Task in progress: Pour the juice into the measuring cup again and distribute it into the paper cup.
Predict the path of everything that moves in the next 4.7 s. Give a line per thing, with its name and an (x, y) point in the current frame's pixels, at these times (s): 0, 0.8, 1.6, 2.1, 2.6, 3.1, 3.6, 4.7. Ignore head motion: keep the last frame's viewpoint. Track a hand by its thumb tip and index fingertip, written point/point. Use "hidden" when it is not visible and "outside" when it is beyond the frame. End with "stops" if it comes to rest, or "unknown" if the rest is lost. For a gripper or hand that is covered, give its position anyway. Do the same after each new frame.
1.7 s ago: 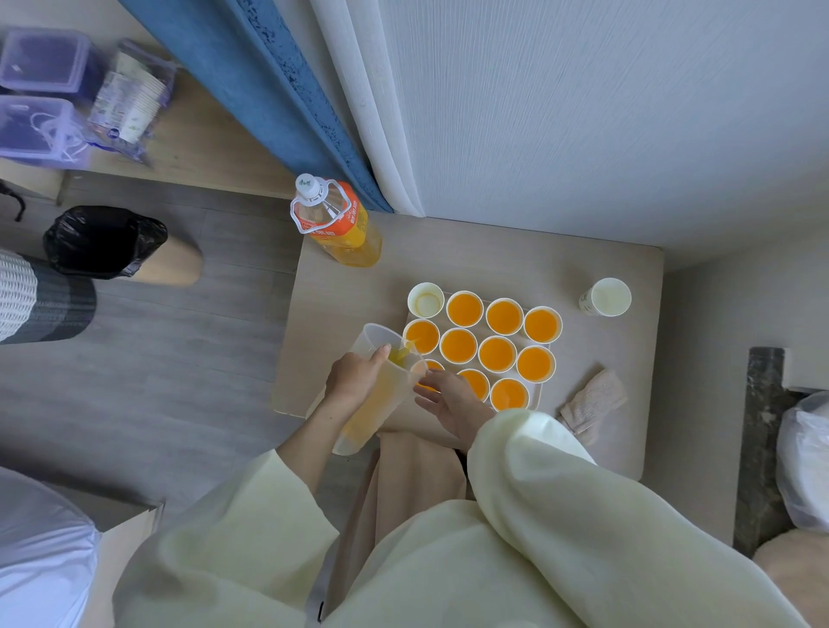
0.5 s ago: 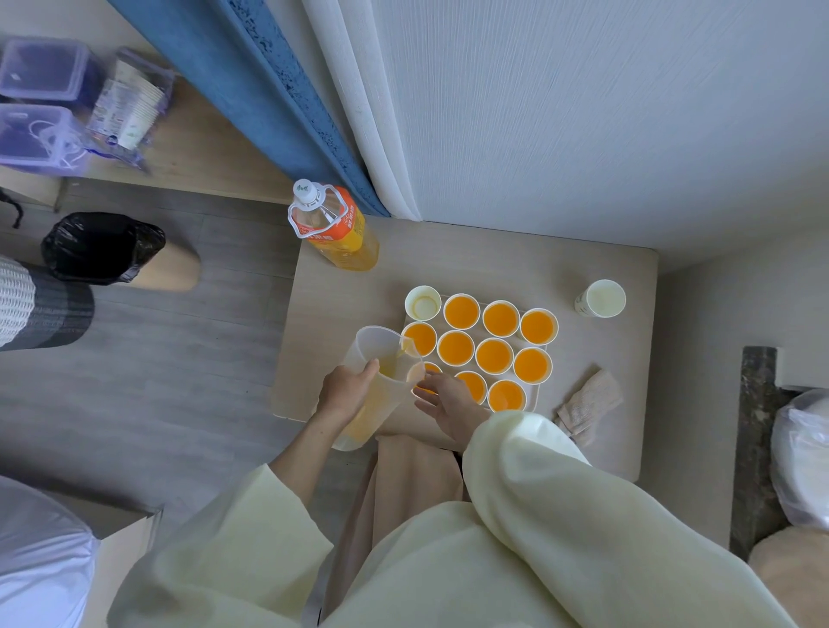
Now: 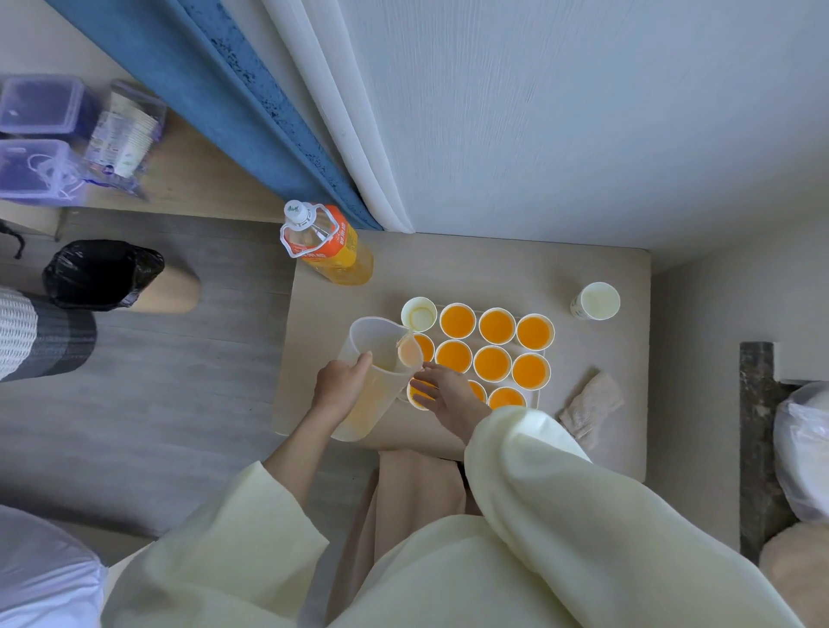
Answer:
translucent plastic measuring cup: (369, 378) (373, 357) (375, 357) (375, 357) (374, 359) stops
left hand: (366, 351)/(355, 388) (385, 311)/(370, 336) stops
right hand: (418, 373)/(421, 364) (420, 351)/(423, 342) (422, 350)/(424, 344) stops

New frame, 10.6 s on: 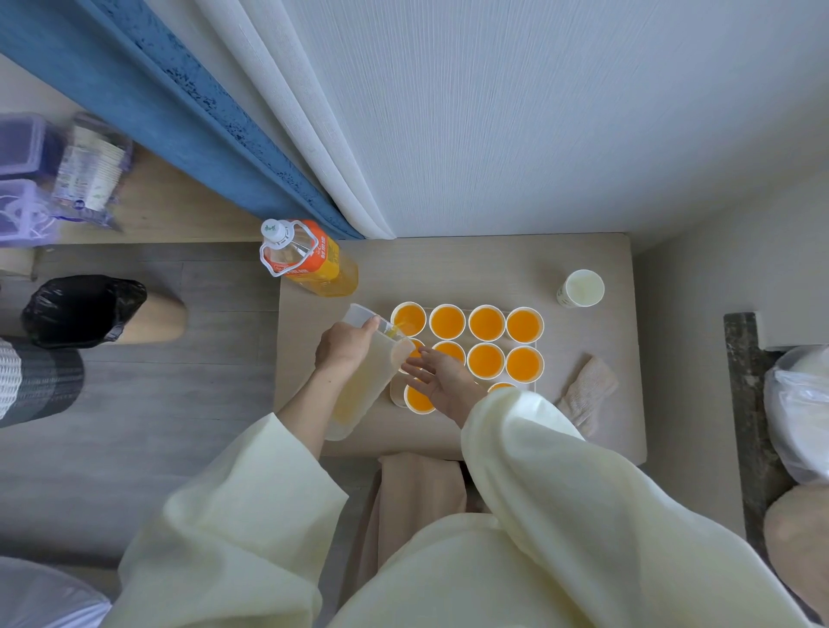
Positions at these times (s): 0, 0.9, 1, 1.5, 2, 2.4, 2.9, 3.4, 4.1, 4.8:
translucent plastic measuring cup: (361, 370) (366, 373) (369, 378) (428, 414) (466, 428) (464, 420) (462, 415) (462, 416) (458, 417) (467, 420)
left hand: (375, 315)/(356, 337) (366, 338)/(359, 376) (367, 347)/(356, 388) (428, 384)/(403, 420) (474, 382)/(458, 419) (486, 370)/(471, 393) (490, 358)/(471, 379) (488, 358)/(472, 382) (488, 359)/(468, 379) (467, 379)/(459, 411)
right hand: (418, 356)/(416, 351) (421, 364)/(423, 356) (424, 369)/(424, 363) (472, 399)/(468, 400) (504, 410)/(501, 414) (509, 404)/(502, 406) stops

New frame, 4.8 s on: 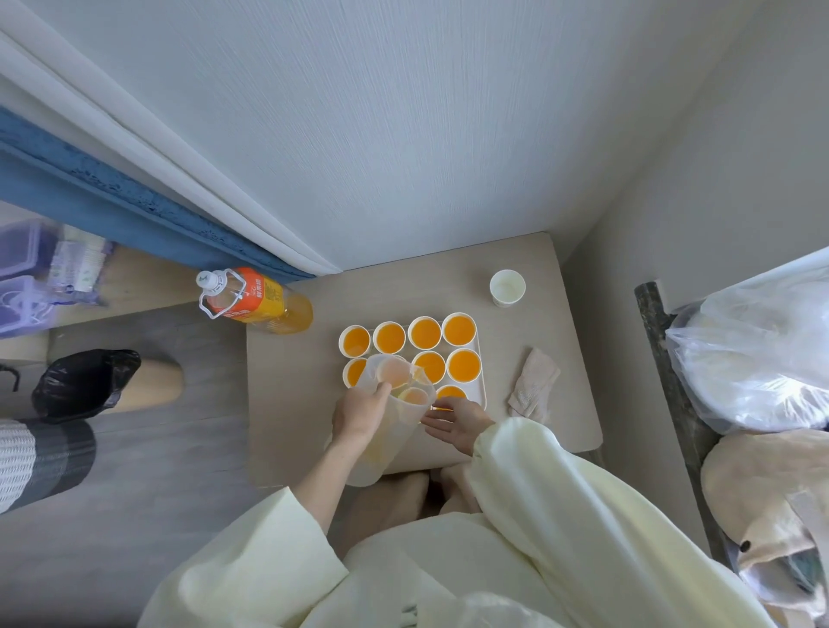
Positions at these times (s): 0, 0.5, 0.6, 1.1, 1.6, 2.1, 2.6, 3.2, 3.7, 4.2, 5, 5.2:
translucent plastic measuring cup: (385, 418) (349, 426) (339, 433) (314, 491) (358, 498) (373, 481) (372, 474) (367, 471) (367, 466) (367, 465) (378, 472) (383, 464)
left hand: (382, 381)/(375, 411) (337, 408)/(331, 438) (325, 414)/(322, 445) (303, 476)/(294, 508) (349, 474)/(340, 515) (372, 435)/(370, 466) (376, 423)/(371, 444) (378, 416)/(368, 437) (381, 410)/(371, 431) (383, 408)/(374, 428) (371, 437)/(370, 462) (373, 437)/(370, 470)
right hand: (437, 406)/(431, 405) (412, 413)/(411, 412) (409, 418)/(407, 417) (358, 464)/(362, 463) (403, 469)/(400, 468) (414, 449)/(413, 447) (415, 446)/(413, 444) (413, 443)/(411, 443) (411, 440)/(410, 441) (415, 438)/(411, 441) (419, 446)/(416, 444) (424, 437)/(420, 438)

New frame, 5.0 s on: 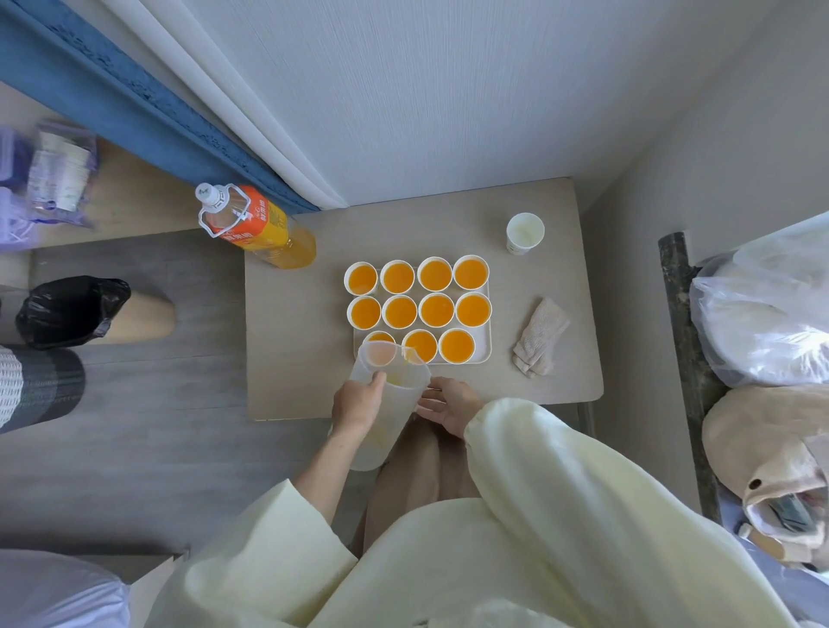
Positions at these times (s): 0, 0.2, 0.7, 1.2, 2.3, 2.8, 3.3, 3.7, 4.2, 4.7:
translucent plastic measuring cup: (385, 404) (391, 397) (432, 328) (447, 306) (442, 302) (441, 303) (444, 299) (433, 322) (416, 402) (420, 401)
left hand: (379, 370)/(376, 394) (381, 369)/(378, 401) (431, 287)/(424, 318) (458, 249)/(445, 283) (460, 240)/(444, 273) (458, 240)/(444, 271) (449, 246)/(442, 279) (425, 291)/(416, 318) (408, 365)/(395, 394) (424, 354)/(415, 384)
right hand: (425, 383)/(422, 382) (432, 375)/(427, 376) (474, 304)/(470, 314) (490, 286)/(482, 294) (483, 277)/(477, 291) (483, 279)/(476, 291) (483, 278)/(475, 289) (483, 310)/(473, 316) (468, 379)/(460, 385) (472, 378)/(463, 385)

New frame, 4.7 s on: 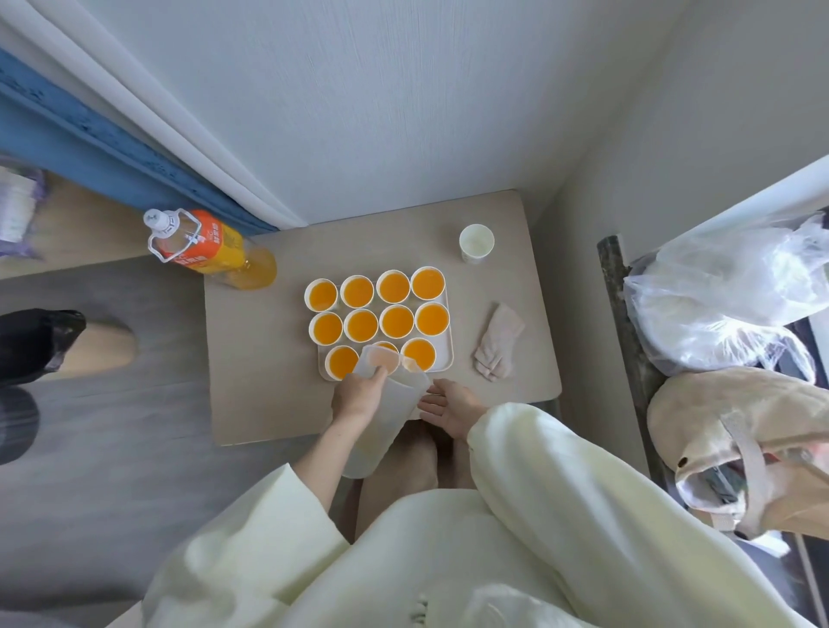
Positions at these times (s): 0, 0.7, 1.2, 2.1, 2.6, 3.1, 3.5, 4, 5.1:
translucent plastic measuring cup: (380, 410) (376, 403) (374, 399) (372, 398) (379, 403) (397, 360) (401, 352) (400, 351) (395, 349)
left hand: (382, 364)/(373, 394) (389, 348)/(380, 377) (395, 342)/(383, 374) (392, 341)/(383, 372) (377, 367)/(368, 396) (403, 312)/(391, 345) (415, 295)/(407, 324) stops
right hand: (431, 384)/(425, 392) (432, 376)/(429, 386) (431, 376)/(427, 386) (427, 375)/(424, 386) (435, 384)/(424, 390) (447, 349)/(439, 351) (455, 339)/(445, 344) stops

